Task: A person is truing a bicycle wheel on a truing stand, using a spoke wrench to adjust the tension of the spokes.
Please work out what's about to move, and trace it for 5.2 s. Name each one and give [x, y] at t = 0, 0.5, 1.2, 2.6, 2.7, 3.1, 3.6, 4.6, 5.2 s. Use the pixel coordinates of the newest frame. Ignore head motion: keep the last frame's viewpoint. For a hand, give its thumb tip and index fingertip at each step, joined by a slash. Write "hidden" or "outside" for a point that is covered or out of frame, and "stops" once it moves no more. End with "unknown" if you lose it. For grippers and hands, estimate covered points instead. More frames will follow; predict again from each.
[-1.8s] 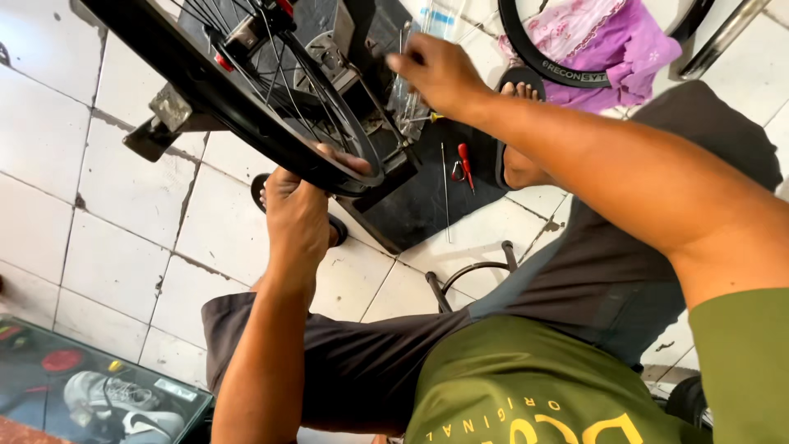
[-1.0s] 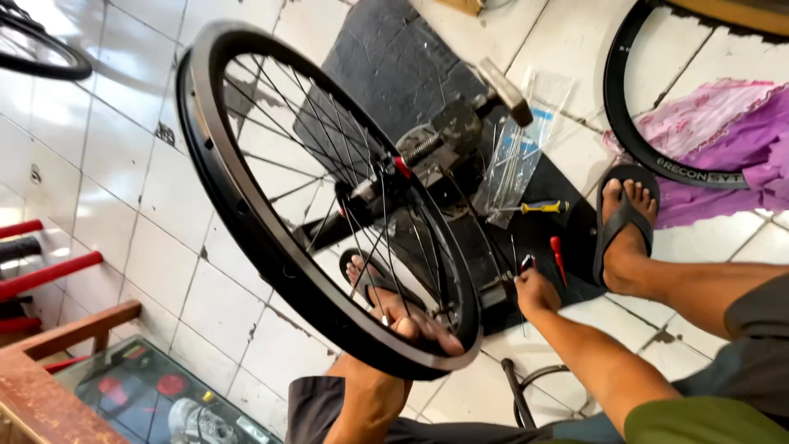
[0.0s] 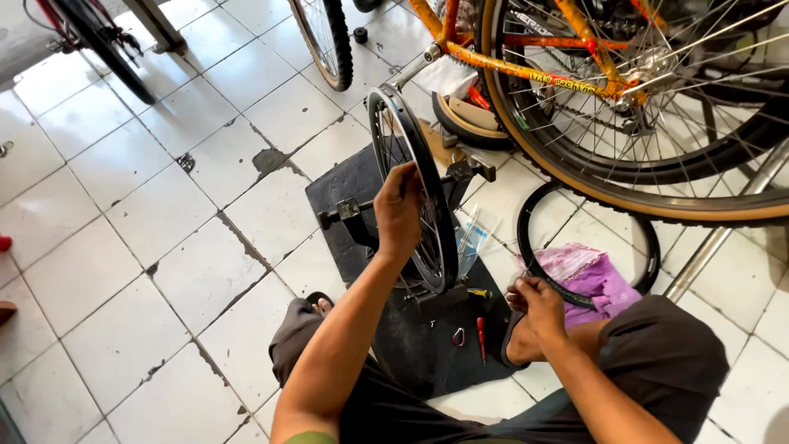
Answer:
thin silver spoke: [523, 281] [487, 226] [350, 18] [339, 71] [339, 71] [344, 66] [351, 66] [370, 44] [393, 48]
left hand: [417, 173]/[424, 167] [421, 150]/[423, 145] [414, 132]/[418, 119] [414, 131]/[417, 117] [415, 131]/[420, 118] [414, 131]/[418, 117] [416, 130]/[418, 117] [408, 121]/[412, 119] [411, 127]/[418, 126]
right hand: [517, 280]/[518, 279] [520, 124]/[521, 109] [408, 53]/[411, 48] [391, 41]/[391, 37] [391, 39]/[390, 36] [393, 39]/[389, 35] [394, 38]/[392, 35] [401, 51]/[408, 53] [410, 61]/[420, 70]

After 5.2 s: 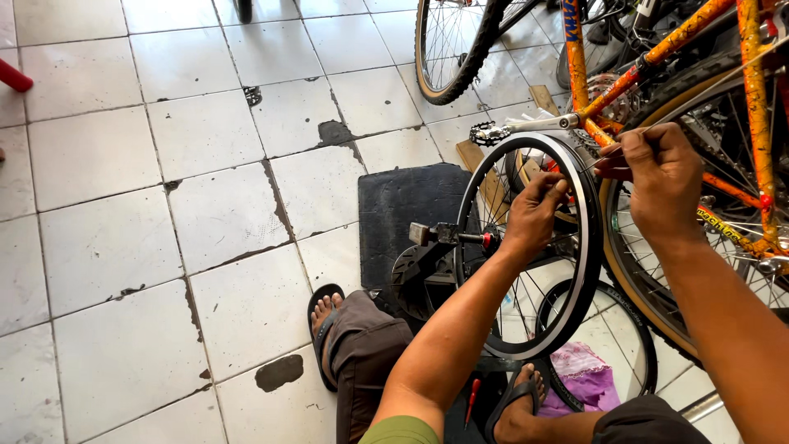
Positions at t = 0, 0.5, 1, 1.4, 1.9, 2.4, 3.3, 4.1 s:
black bicycle wheel with red hub: [523, 247] [528, 247] [532, 244] [535, 245] [542, 252] [514, 240] [505, 250] [520, 246]
thin silver spoke: [660, 121] [659, 121] [662, 130] [691, 156] [581, 394] [519, 431] [507, 439] [506, 436]
left hand: [563, 186]/[569, 187] [562, 191]/[567, 191] [551, 189]/[557, 193] [556, 209]/[560, 203] [541, 276]/[548, 275] [510, 317]/[505, 319] [501, 341]/[489, 331] [511, 335]/[505, 342]
right hand: [629, 133]/[629, 144] [617, 138]/[623, 151] [609, 163]/[606, 168] [610, 196]/[609, 200] [570, 325]/[579, 321] [528, 386]/[530, 372] [479, 417]/[481, 407] [495, 422]/[484, 423]

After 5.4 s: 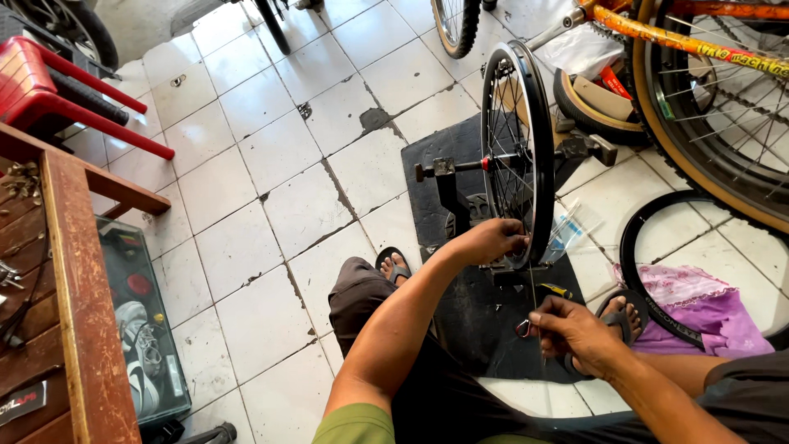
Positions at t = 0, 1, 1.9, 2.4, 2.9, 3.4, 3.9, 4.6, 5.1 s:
black bicycle wheel with red hub: [518, 158] [518, 158] [501, 180] [498, 175] [513, 167] [506, 160] stops
thin silver spoke: [539, 339] [545, 344] [531, 373] [516, 321] [540, 335] hidden hidden hidden hidden
small red loop spoke wrench: [524, 328] [524, 328] [524, 328] [536, 315] [547, 302] [563, 233] [525, 223] [527, 218] [532, 241]
left hand: [529, 238]/[517, 248] [527, 243]/[520, 251] [511, 273]/[511, 259] [528, 272]/[520, 274] [529, 281]/[526, 268] [516, 277]/[508, 261] [516, 278]/[518, 258] [518, 277]/[520, 263] [514, 273]/[519, 253]
right hand: [530, 315]/[540, 319] [532, 309]/[532, 316] [521, 345]/[527, 351] [518, 339]/[517, 338] [534, 306]/[543, 310] [547, 237]/[558, 230] [516, 223]/[515, 222] [524, 213]/[521, 218] [535, 236]/[528, 248]

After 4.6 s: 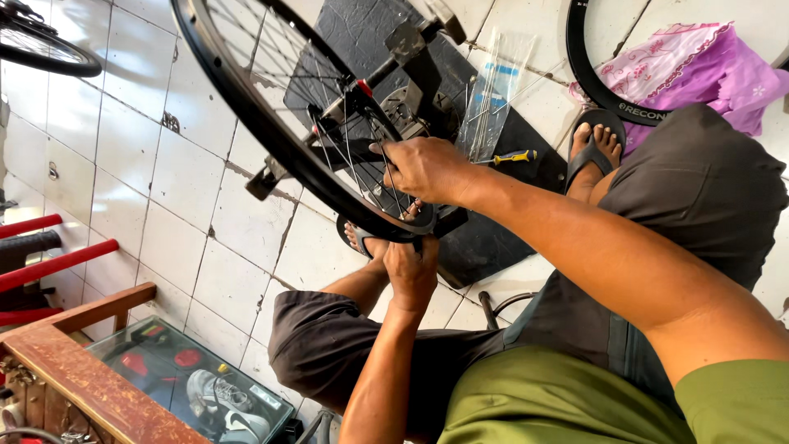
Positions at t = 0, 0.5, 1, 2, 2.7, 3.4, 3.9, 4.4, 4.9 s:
small red loop spoke wrench: [390, 169] [414, 187] [399, 166] [375, 166] [415, 175] [399, 189] stops
left hand: [426, 227]/[418, 214] [418, 228]/[413, 202] [375, 179]/[379, 183] [388, 171]/[389, 196] [423, 228]/[419, 211] [419, 225]/[413, 210] [419, 234]/[401, 206] [417, 227]/[401, 204] [416, 234]/[390, 202]
right hand: [384, 163]/[390, 163] [417, 173]/[419, 189] [390, 154]/[393, 158] [365, 158]/[361, 156] [420, 167]/[402, 162] [405, 189]/[394, 177] [405, 184]/[394, 182] [391, 196]/[388, 183] [398, 185]/[389, 180]

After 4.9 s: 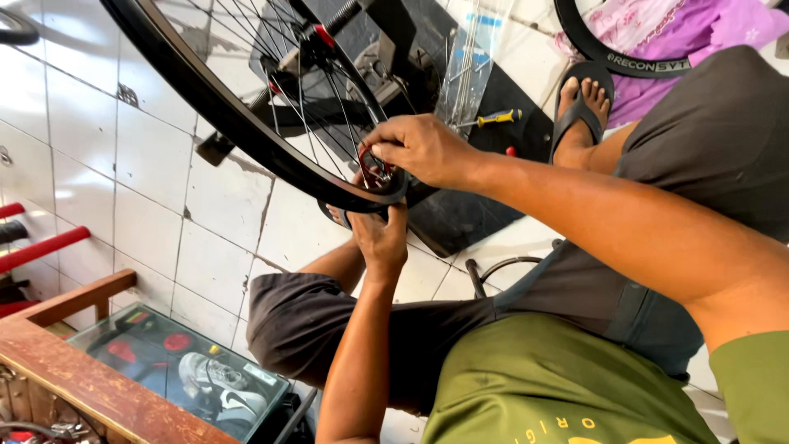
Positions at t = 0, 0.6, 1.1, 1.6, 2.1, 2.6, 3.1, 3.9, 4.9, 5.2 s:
small red loop spoke wrench: [370, 158] [373, 158] [376, 160] [382, 144] [378, 150] [379, 152] [398, 141] [379, 151] [390, 166] [386, 141]
left hand: [395, 203]/[365, 169] [403, 195]/[387, 167] [397, 199]/[377, 168] [382, 176]/[388, 173] [384, 189]/[387, 183] [397, 196]/[384, 179] [407, 191]/[388, 178] [400, 191]/[383, 175] [382, 191]/[381, 171] [392, 177]/[387, 179]
right hand: [371, 150]/[361, 145] [367, 153]/[364, 143] [376, 152]/[367, 151] [382, 136]/[376, 137] [381, 142]/[372, 137] [382, 143]/[374, 135] [394, 140]/[383, 135] [373, 143]/[362, 145] [391, 157]/[379, 158] [388, 133]/[379, 133]

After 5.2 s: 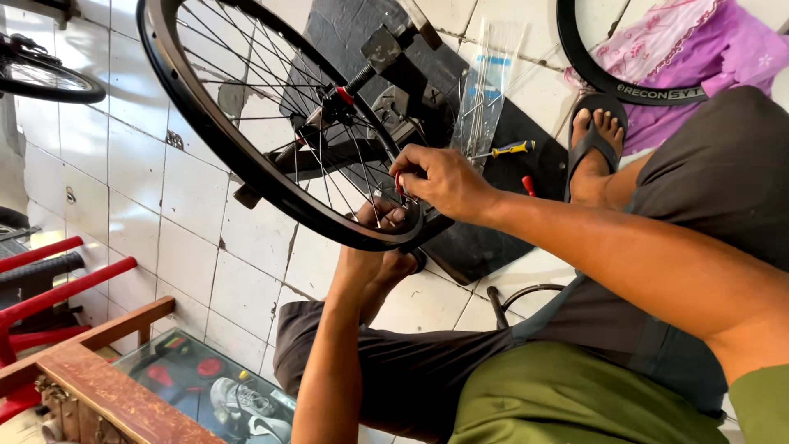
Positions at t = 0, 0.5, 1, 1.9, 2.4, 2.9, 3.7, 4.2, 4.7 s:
small red loop spoke wrench: [399, 183] [406, 179] [404, 185] [387, 196] [397, 191] [393, 197] [393, 198] [388, 196] [385, 201]
left hand: [406, 214]/[401, 216] [353, 180]/[356, 161] [355, 180]/[366, 171] [377, 172]/[373, 176] [405, 212]/[390, 201] [386, 187]/[384, 197] [385, 194]/[371, 181] [401, 245]/[390, 209] [392, 220]/[373, 199]
right hand: [401, 175]/[393, 175] [409, 174]/[400, 170] [406, 177]/[397, 173] [389, 185]/[380, 184] [401, 192]/[385, 181] [388, 195]/[393, 185] [393, 184]/[397, 193] [386, 202]/[392, 200] [385, 199]/[391, 200]

